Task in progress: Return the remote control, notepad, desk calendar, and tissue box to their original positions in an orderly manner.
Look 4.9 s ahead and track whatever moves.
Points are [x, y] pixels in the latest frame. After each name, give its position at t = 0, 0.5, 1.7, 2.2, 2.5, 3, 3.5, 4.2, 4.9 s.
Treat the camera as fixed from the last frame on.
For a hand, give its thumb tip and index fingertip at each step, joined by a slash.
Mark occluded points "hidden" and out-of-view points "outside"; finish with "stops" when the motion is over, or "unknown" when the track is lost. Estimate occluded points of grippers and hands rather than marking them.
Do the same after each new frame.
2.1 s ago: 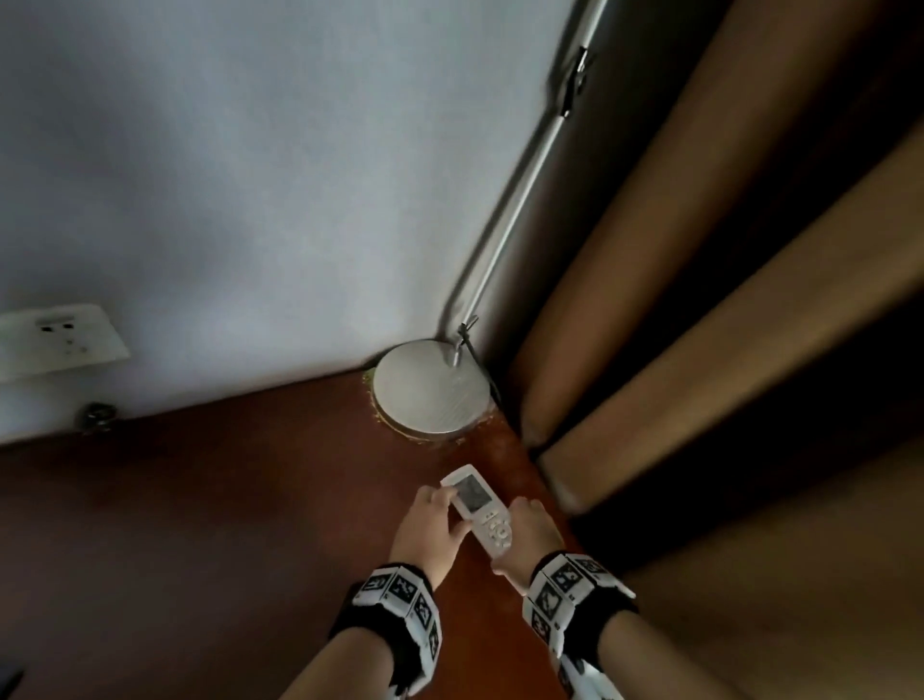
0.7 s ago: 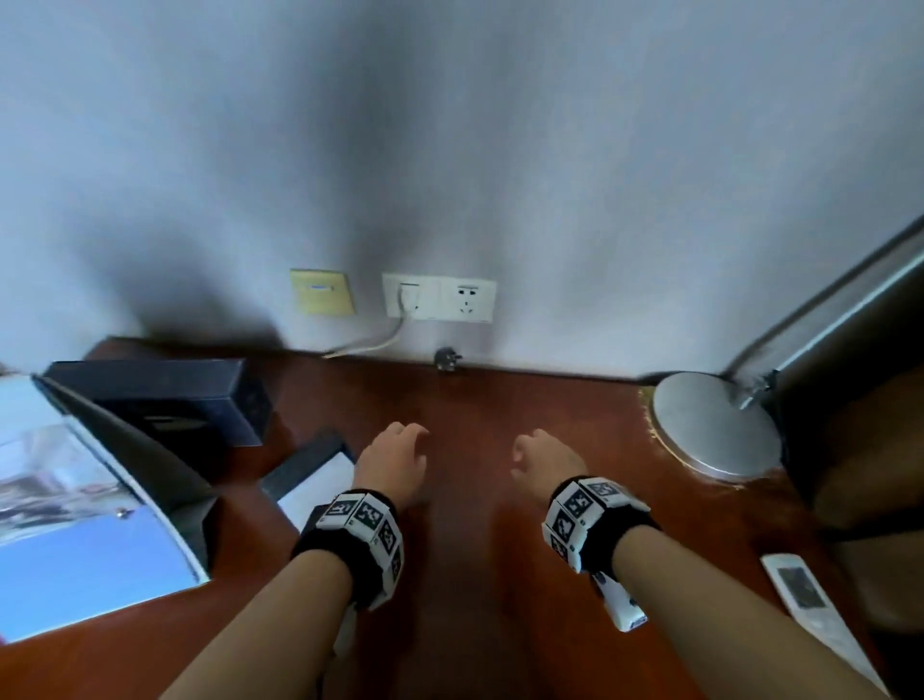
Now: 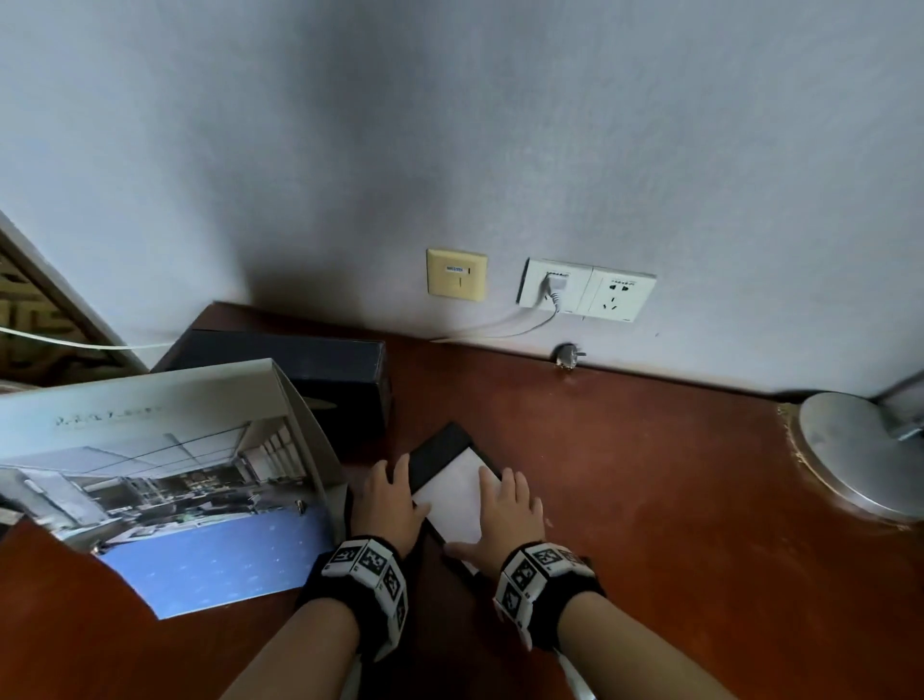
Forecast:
notepad in black holder: [455, 498] [460, 495] outside outside [879, 646] stops
blue and white desk calendar: [170, 494] [170, 494] [170, 494] [170, 494] [170, 494] [170, 494] [170, 494] [196, 508] [260, 515]
left hand: [427, 494]/[402, 449] [429, 491]/[409, 447] [868, 649]/[843, 591] [856, 632]/[834, 587] [853, 534]/[853, 522] [577, 452]/[577, 431] [252, 594]/[203, 521] [95, 526]/outside [211, 490]/[50, 340]
right hand: [446, 543]/[483, 465] [438, 544]/[477, 456] outside [893, 692]/outside outside [639, 462]/[630, 456] [325, 569]/[365, 429] [231, 509]/[245, 353] [304, 468]/[340, 309]

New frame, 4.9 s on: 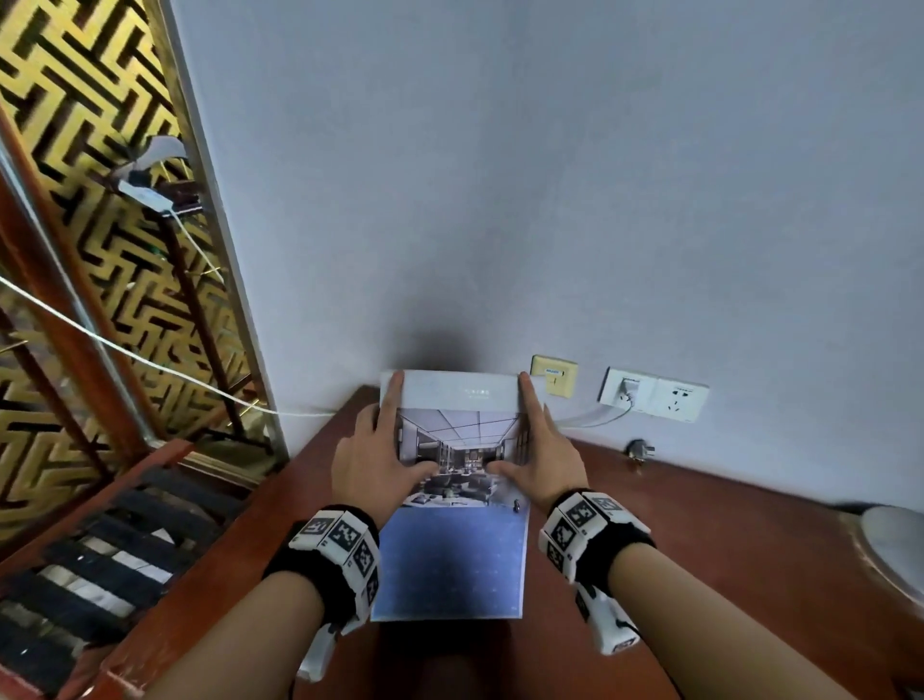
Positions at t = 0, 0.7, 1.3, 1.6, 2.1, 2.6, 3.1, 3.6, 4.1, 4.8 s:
blue and white desk calendar: [453, 494] [807, 478] [840, 463] [836, 463] [815, 467] [820, 478] [827, 469] stops
dark tissue box: [470, 450] [470, 450] [470, 450] [470, 450] [470, 450] [470, 450] [470, 450] [470, 450] [470, 450] [435, 445]
left hand: [441, 464]/[396, 369] [811, 451]/[785, 347] [855, 455]/[845, 365] [851, 455]/[840, 367] [826, 482]/[790, 396] [829, 491]/[797, 403] [804, 468]/[795, 399] [696, 420]/[699, 377] [460, 438]/[442, 386] [403, 440]/[379, 396]
right hand: [487, 464]/[527, 369] [862, 453]/outside [896, 452]/outside [896, 450]/outside [868, 494]/outside [883, 513]/outside outside [803, 444]/[803, 454] [524, 458]/[526, 409] [482, 452]/[497, 412]

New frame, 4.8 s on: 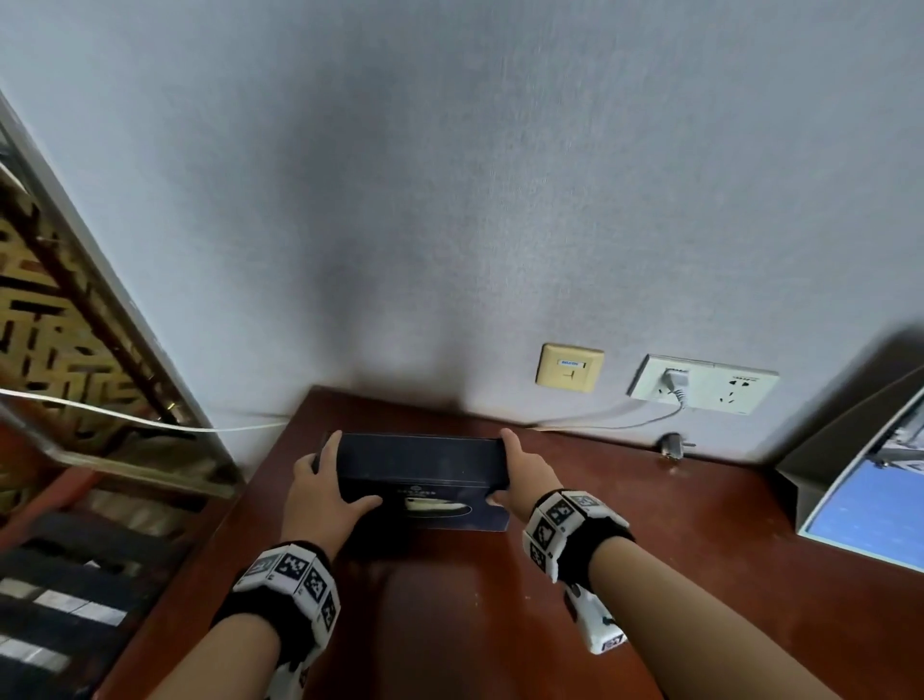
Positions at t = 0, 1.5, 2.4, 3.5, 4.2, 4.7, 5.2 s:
dark tissue box: [422, 482] outside outside [910, 683] outside outside outside
left hand: [378, 496]/[335, 431] [872, 644]/[811, 556] [822, 603]/[780, 554] [810, 621]/[755, 591] outside/[789, 570] outside outside
right hand: [491, 495]/[502, 430] outside outside outside outside outside outside

